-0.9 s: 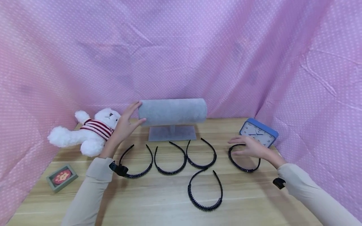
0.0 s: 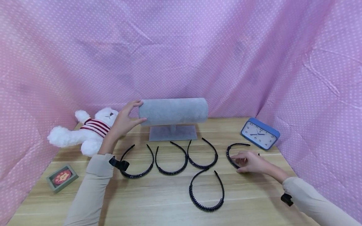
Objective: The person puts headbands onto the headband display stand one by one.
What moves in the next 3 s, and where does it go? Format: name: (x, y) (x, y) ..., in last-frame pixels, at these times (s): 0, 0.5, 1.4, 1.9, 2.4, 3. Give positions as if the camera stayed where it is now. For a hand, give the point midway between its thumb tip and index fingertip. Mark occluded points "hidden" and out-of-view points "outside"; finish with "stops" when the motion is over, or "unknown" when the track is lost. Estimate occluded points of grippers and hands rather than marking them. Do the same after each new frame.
black beaded headband: (241, 158) (235, 153) (235, 133) (232, 125) (225, 114) (215, 110)
right hand: (234, 167) (231, 159) (235, 130) (236, 118) (229, 108) (218, 103)

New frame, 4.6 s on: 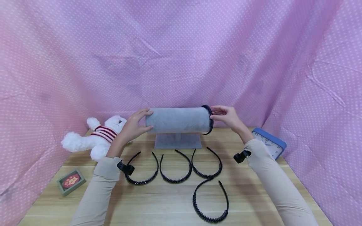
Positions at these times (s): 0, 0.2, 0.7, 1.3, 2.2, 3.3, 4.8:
black beaded headband: (209, 119) (209, 118) (208, 119) (202, 119) (189, 119) (169, 120) (160, 120)
right hand: (210, 112) (210, 112) (207, 112) (200, 113) (186, 114) (166, 114) (160, 118)

